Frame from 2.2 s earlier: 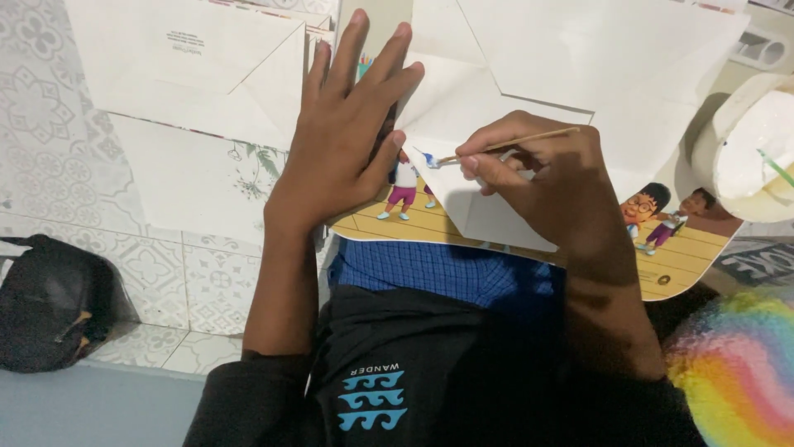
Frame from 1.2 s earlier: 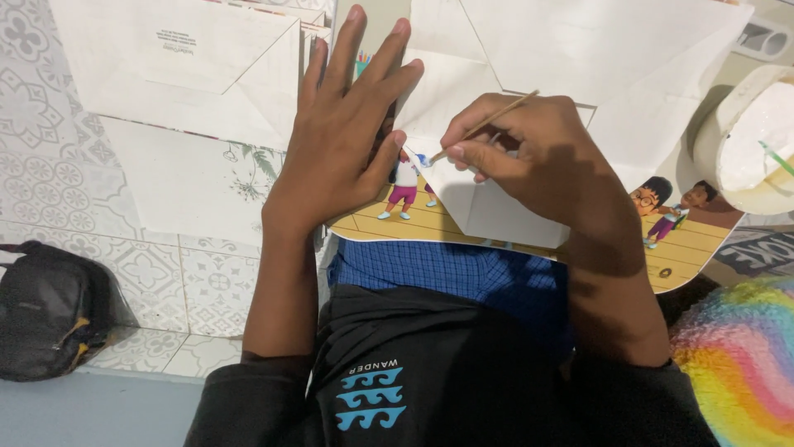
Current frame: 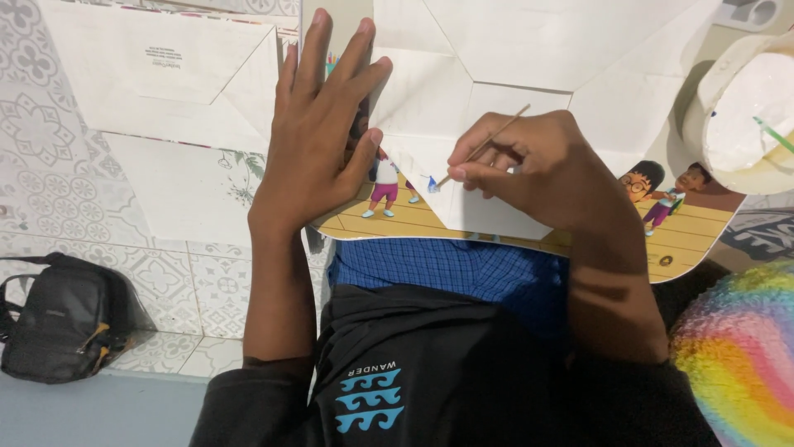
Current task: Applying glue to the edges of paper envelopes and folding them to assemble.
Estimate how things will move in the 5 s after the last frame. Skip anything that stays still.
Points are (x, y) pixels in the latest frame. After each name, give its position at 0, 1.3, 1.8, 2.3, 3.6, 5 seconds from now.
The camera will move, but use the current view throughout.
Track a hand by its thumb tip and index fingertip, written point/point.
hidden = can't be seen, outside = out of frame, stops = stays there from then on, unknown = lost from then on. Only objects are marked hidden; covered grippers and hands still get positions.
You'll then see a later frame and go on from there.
wooden glue brush with blue tip: (480, 147) (518, 181) (763, 224) outside outside outside
white floral paper envelope: (540, 40) (540, 40) (540, 40) (540, 40) (540, 40) (560, 4)
left hand: (374, 132)/(388, 68) (378, 121)/(383, 60) (373, 120)/(382, 53) (372, 122)/(380, 55) (382, 139)/(387, 75) (420, 148)/(408, 127)
right hand: (455, 182)/(454, 164) (494, 194)/(494, 195) (687, 218)/(700, 207) outside (745, 339)/(750, 282) (571, 193)/(583, 166)

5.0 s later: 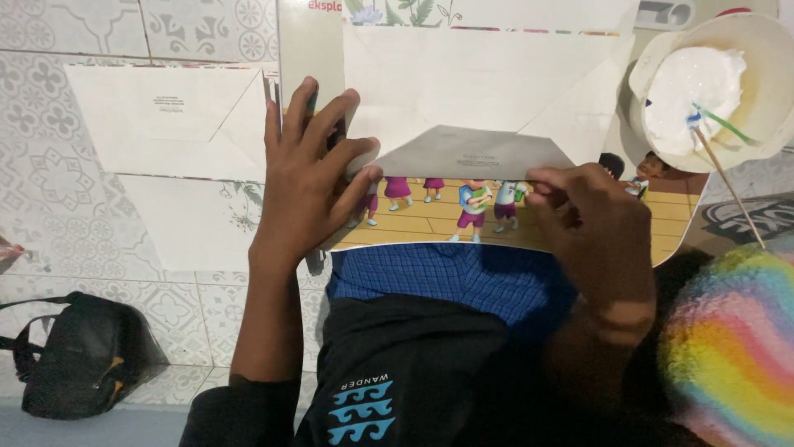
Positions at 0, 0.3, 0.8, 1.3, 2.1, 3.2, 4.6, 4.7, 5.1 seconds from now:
left hand: (383, 170)/(373, 152) (381, 167)/(372, 150) (381, 162)/(371, 149) (416, 175)/(418, 112) (439, 164)/(449, 104) (467, 171)/(481, 103) (502, 175)/(506, 102) stops
right hand: (530, 198)/(536, 172) (434, 199)/(422, 184) (414, 192)/(423, 125) (423, 186)/(428, 124) (443, 182)/(468, 116) (470, 176)/(515, 116) (478, 209)/(524, 152) (469, 207)/(513, 150) (494, 208)/(556, 159)

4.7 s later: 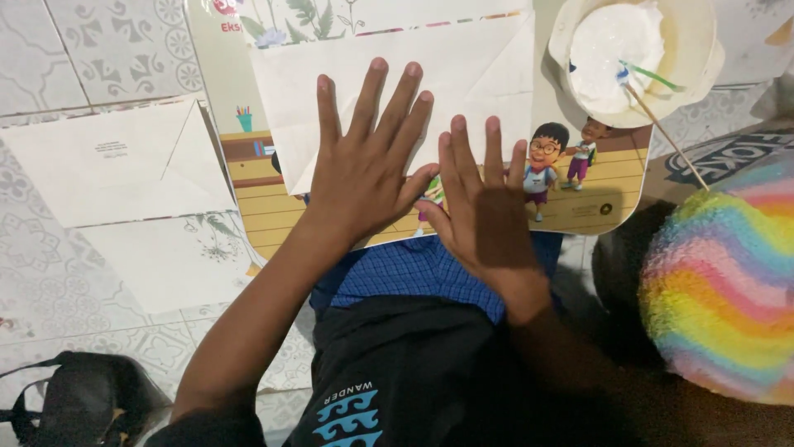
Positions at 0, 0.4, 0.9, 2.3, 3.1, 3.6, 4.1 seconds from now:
left hand: (439, 162)/(427, 88) (435, 162)/(427, 88) (435, 163)/(425, 90) (366, 224)/(325, 149) (370, 212)/(336, 143) (388, 181)/(374, 113) (402, 172)/(407, 111)
right hand: (420, 198)/(450, 135) (447, 195)/(494, 135) (459, 200)/(509, 144) (378, 184)/(395, 107) (379, 185)/(390, 113) (399, 185)/(415, 122) (409, 188)/(429, 123)

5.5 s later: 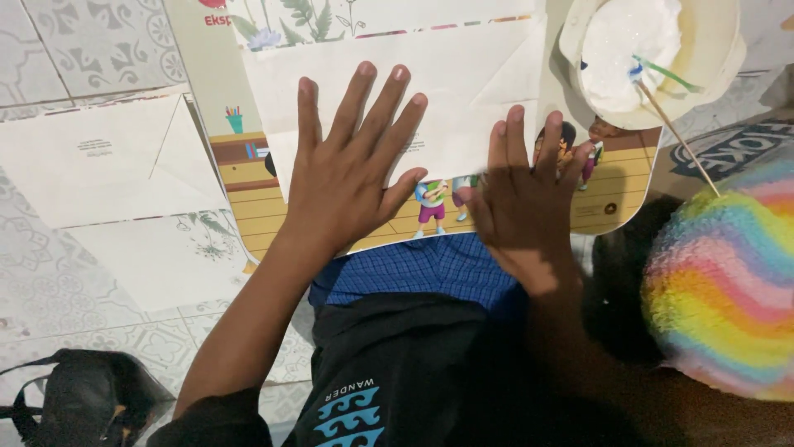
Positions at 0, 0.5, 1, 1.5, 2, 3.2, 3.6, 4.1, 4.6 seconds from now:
left hand: (427, 165)/(423, 94) (428, 168)/(422, 94) (427, 165)/(421, 92) (427, 167)/(421, 92) (424, 165)/(407, 84) (439, 150)/(461, 87) (440, 147)/(455, 79) (440, 146)/(391, 57) (402, 188)/(353, 111)
right hand: (462, 187)/(496, 128) (433, 186)/(472, 125) (475, 190)/(514, 130) (438, 205)/(483, 142) (455, 209)/(497, 144) (431, 193)/(468, 123) (447, 198)/(480, 138) (470, 227)/(518, 163) (387, 192)/(418, 107)

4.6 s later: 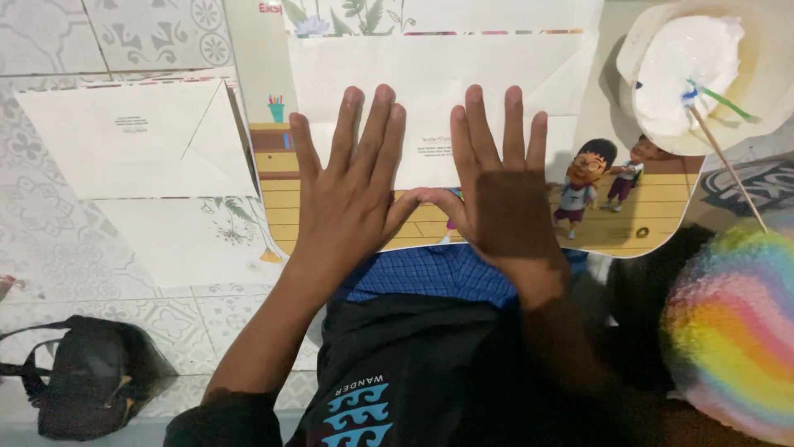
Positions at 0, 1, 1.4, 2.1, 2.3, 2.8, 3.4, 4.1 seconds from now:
white floral paper envelope: (442, 34) (442, 34) (440, 63) (358, 68) (316, 72) (350, 96) (388, 132) (411, 121)
left hand: (435, 190)/(396, 108) (373, 219)/(332, 149) (364, 162)/(305, 100) (247, 174)/(222, 151) (199, 170)/(166, 136) (177, 91)/(162, 8) (241, 88)/(243, 1) (211, 62)/(176, 3)
right hand: (417, 193)/(460, 112) (431, 191)/(467, 121) (433, 206)/(441, 163) (409, 206)/(397, 168) (437, 166)/(452, 119) (444, 245)/(449, 198) (393, 13)/outside outside

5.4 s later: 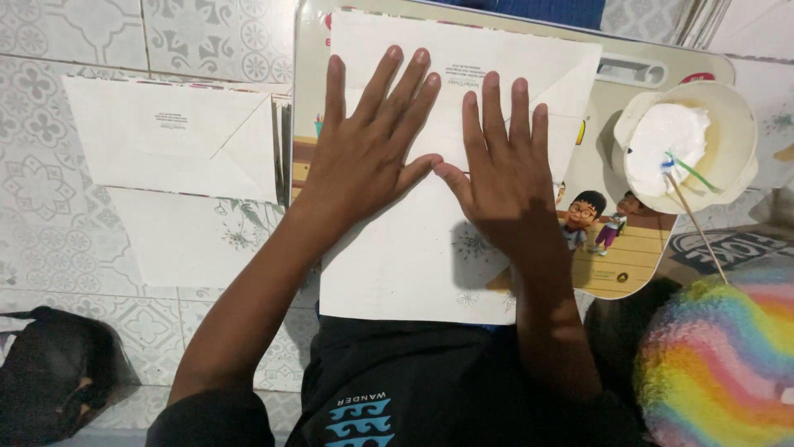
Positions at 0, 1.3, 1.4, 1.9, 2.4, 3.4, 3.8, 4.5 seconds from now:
left hand: (444, 153)/(436, 74) (475, 103)/(471, 60) (472, 102)/(493, 48) (469, 102)/(494, 45) (470, 106)/(490, 47) (460, 104)/(453, 33) (396, 69)/outside (384, 96)/(345, 23)
right hand: (433, 162)/(469, 99) (444, 163)/(502, 96) (443, 163)/(503, 96) (474, 122)/(552, 65) (423, 189)/(486, 119) (427, 133)/(482, 45) (432, 122)/(499, 41) (457, 106)/(528, 37)

